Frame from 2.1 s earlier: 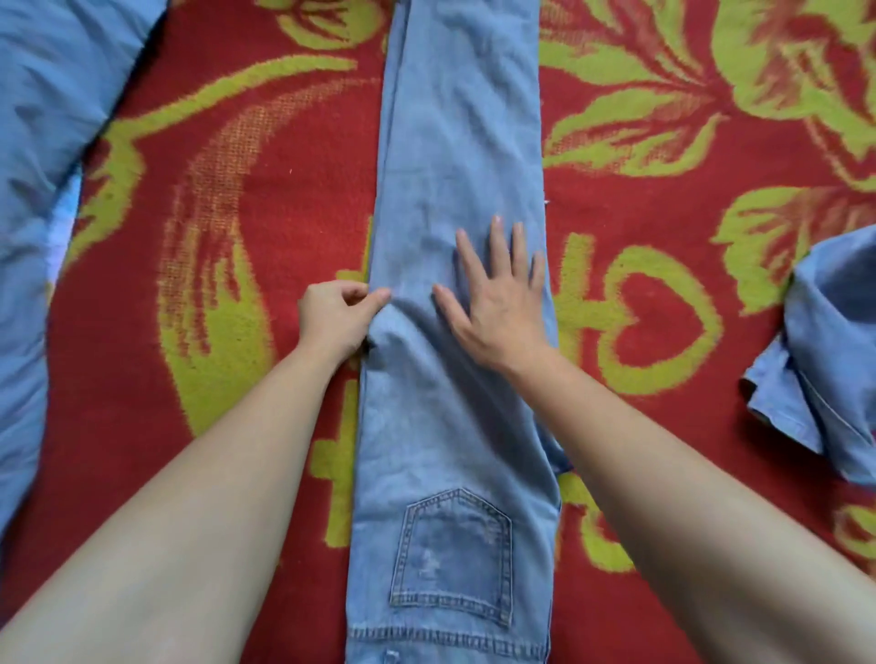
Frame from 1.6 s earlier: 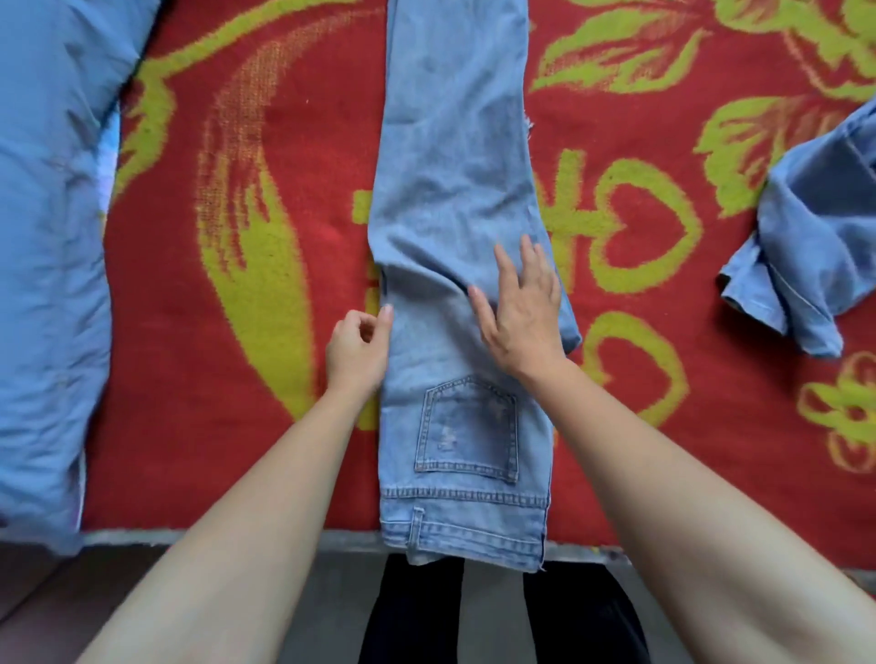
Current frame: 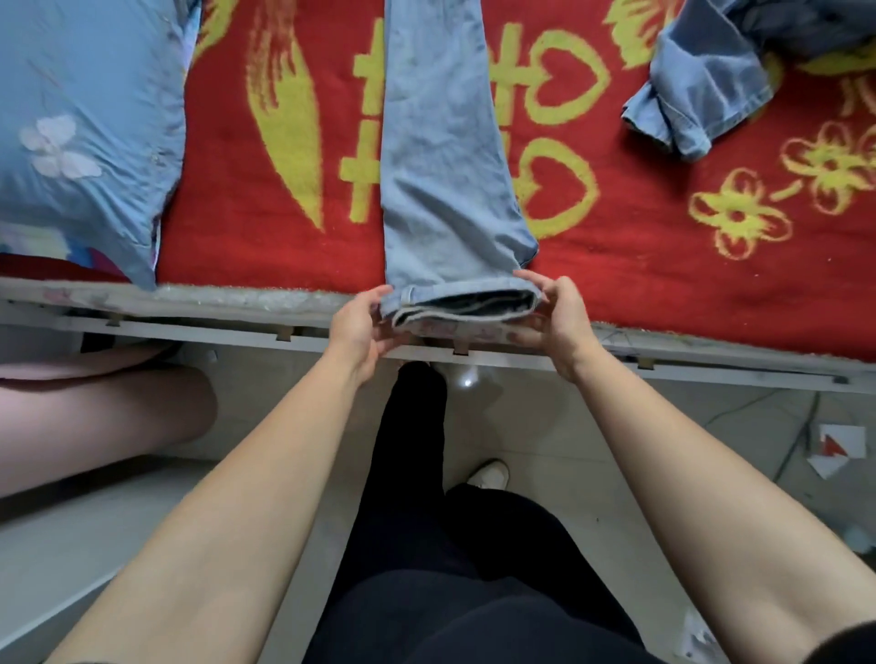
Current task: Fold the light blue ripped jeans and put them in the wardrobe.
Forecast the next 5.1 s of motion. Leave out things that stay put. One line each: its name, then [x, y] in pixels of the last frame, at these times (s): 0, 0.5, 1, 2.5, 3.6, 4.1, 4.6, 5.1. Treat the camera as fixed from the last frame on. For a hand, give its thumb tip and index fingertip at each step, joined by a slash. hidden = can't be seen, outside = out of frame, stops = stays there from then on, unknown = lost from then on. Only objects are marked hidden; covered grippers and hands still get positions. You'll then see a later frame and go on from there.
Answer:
light blue ripped jeans: [446, 164] [441, 156] [439, 146] [454, 185] [454, 177] [457, 212] [463, 231] [462, 218]
left hand: [381, 304]/[393, 289] [403, 174]/[391, 210] [419, 201]/[416, 188] [393, 178]/[387, 176] [410, 85]/[416, 76] [420, 194]/[426, 200] [432, 199]/[426, 167] [414, 204]/[426, 171]
right hand: [537, 292]/[511, 276] [487, 174]/[505, 193] [459, 195]/[471, 164] [482, 143]/[507, 136] [473, 93]/[459, 87] [473, 195]/[478, 208] [475, 197]/[467, 154] [478, 176]/[469, 163]

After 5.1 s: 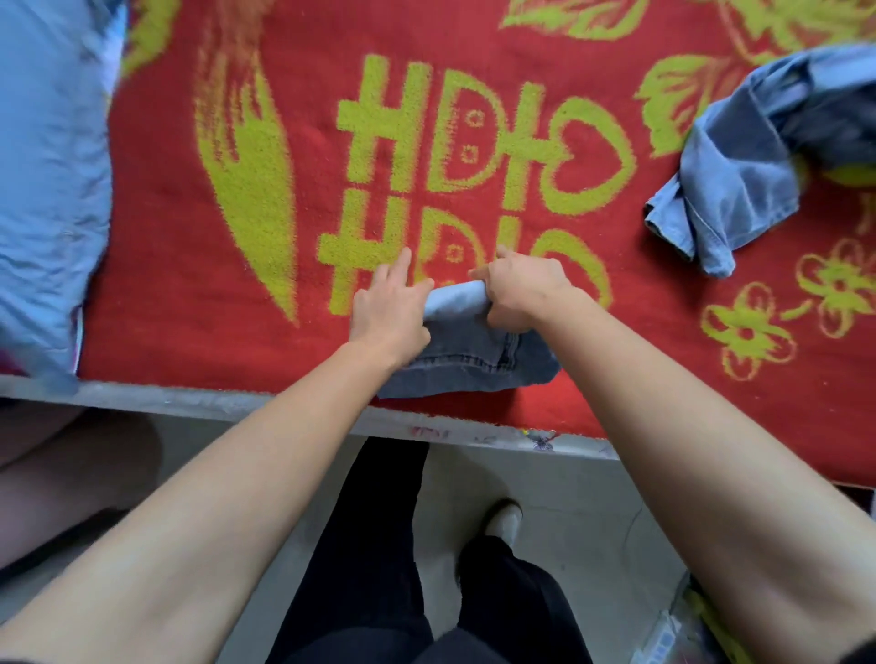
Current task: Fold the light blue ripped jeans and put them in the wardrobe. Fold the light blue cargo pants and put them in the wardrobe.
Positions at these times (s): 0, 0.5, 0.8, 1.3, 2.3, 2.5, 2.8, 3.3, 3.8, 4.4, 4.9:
light blue ripped jeans: [465, 335] outside hidden hidden hidden hidden hidden hidden hidden hidden hidden
right hand: [492, 308]/[479, 279] outside unknown

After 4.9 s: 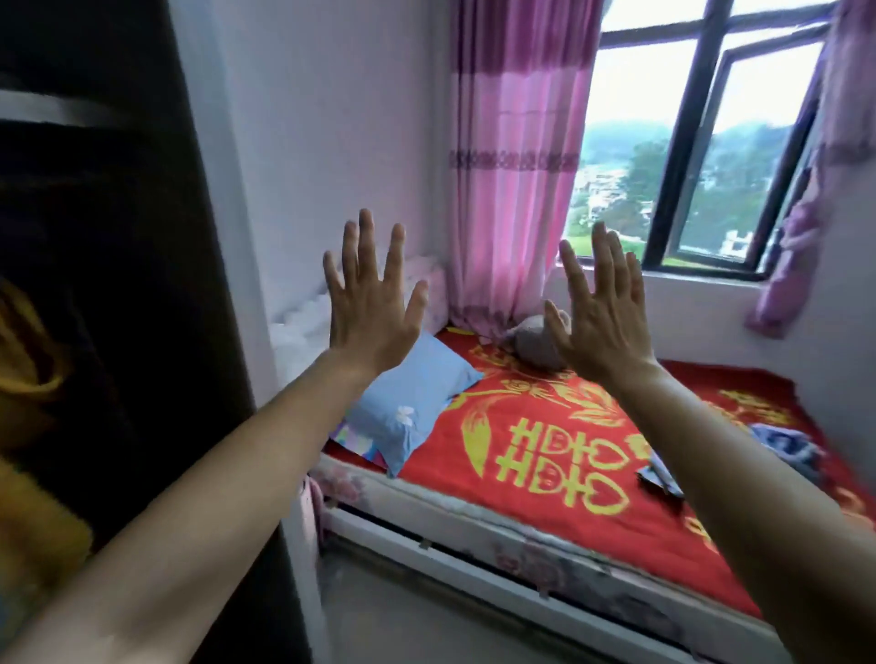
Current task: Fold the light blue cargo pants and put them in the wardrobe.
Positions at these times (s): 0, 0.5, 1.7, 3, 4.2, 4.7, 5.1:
light blue cargo pants: [780, 445] [780, 445] [780, 445] [780, 445] [772, 468] [800, 472] [805, 476]
left hand: [420, 282]/[395, 228] [696, 352]/[683, 307] [761, 407]/[755, 384] [719, 490]/[725, 470] [726, 463]/[724, 460] [840, 539]/outside [830, 537]/[862, 528]
right hand: [549, 303]/[570, 241] [817, 379]/[859, 328] [852, 437]/[874, 422] [774, 487]/[777, 470] [840, 559]/[855, 563] [848, 604]/[867, 615] [848, 606]/[869, 616]

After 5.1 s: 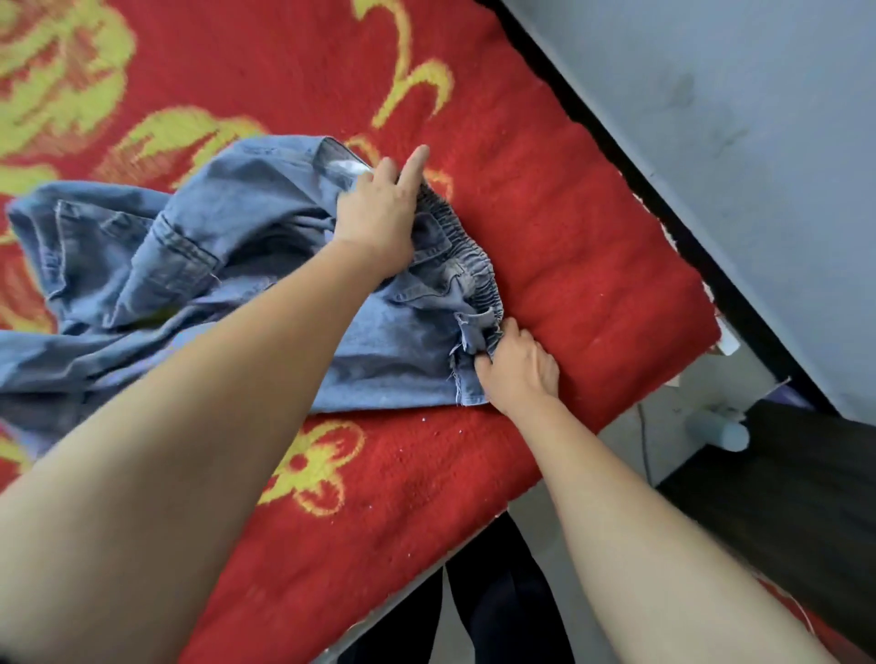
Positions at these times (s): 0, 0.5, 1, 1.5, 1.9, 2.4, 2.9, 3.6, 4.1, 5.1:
light blue cargo pants: [233, 246] hidden hidden hidden hidden hidden hidden outside outside outside
left hand: [394, 241]/[418, 150] [109, 441]/[112, 382] unknown
right hand: [481, 355]/[504, 334] [460, 374]/[458, 354] unknown

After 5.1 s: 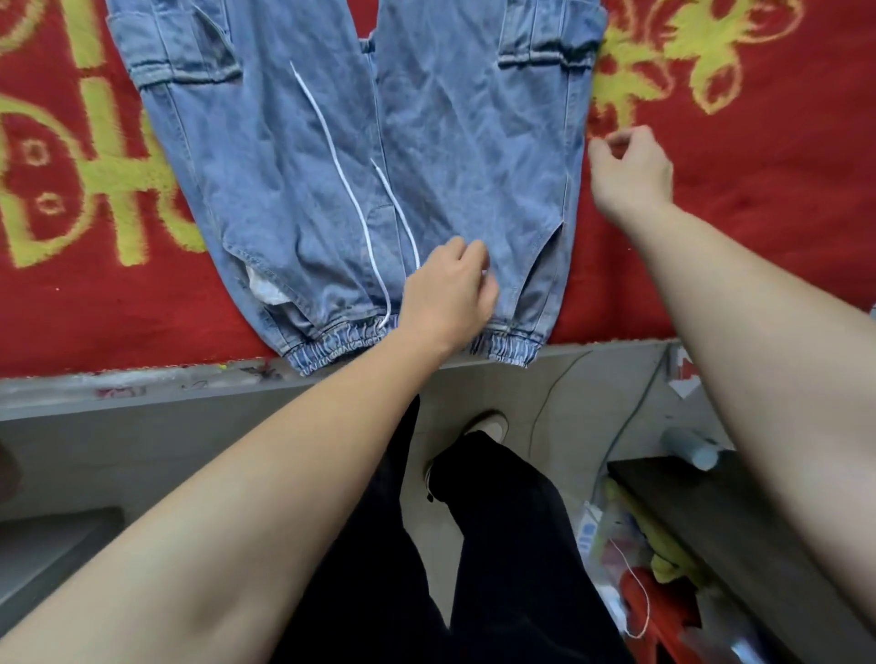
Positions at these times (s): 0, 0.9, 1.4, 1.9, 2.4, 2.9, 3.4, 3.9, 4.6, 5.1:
light blue cargo pants: [383, 123] [283, 57] [260, 86] [248, 65] outside outside outside outside [252, 42] [248, 71]
left hand: [489, 273]/[475, 268] [357, 215]/[336, 227] [264, 315]/[253, 309] [184, 146]/[171, 145] outside outside outside outside [226, 199]/[229, 246] [283, 317]/[271, 332]
right hand: [594, 141]/[604, 144] outside [204, 153]/[176, 123] outside outside outside outside outside [343, 179]/[393, 233] [376, 290]/[387, 292]

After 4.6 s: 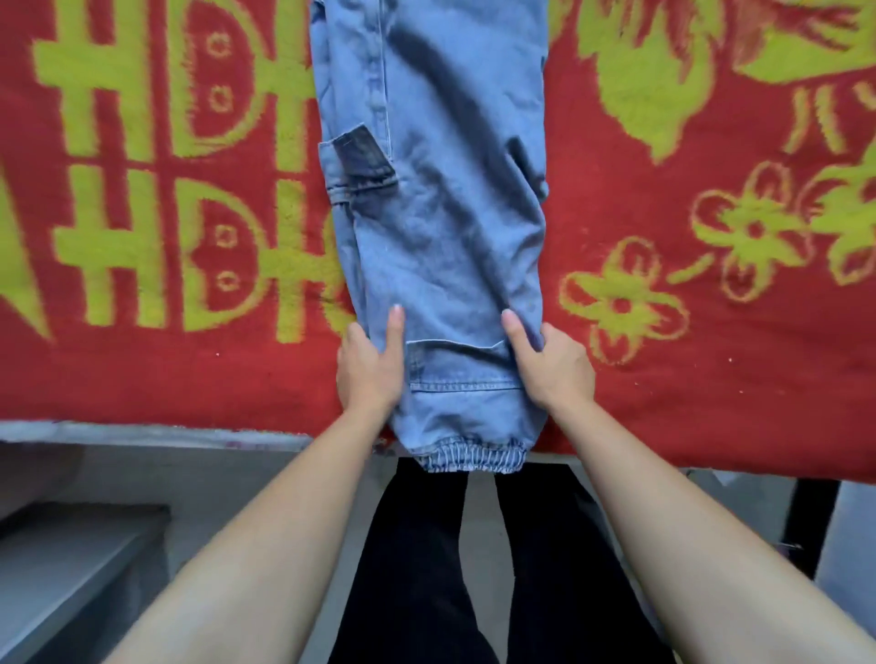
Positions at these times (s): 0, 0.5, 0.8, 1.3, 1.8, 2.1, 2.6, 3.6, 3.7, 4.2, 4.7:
light blue cargo pants: [445, 178] [466, 235] [531, 407] [542, 464] [480, 283] [469, 235] [469, 248] [503, 420] [497, 391] [472, 260] [468, 246]
left hand: [393, 309]/[375, 338] [430, 427]/[408, 430] [454, 568]/[439, 562] [433, 588]/[447, 552] [427, 315]/[408, 358] [421, 267]/[406, 305] [481, 392]/[459, 323] [456, 579]/[460, 537] [440, 514]/[441, 481] [414, 240]/[396, 252] [399, 172]/[361, 167]
right hand: [508, 314]/[531, 354] [521, 417]/[516, 406] [582, 560]/[566, 529] [636, 570]/[601, 545] [547, 312]/[588, 348] [516, 258]/[554, 273] [516, 372]/[530, 308] [586, 575]/[569, 549] [581, 503]/[551, 442] [533, 254]/[554, 239] [529, 137]/[563, 170]

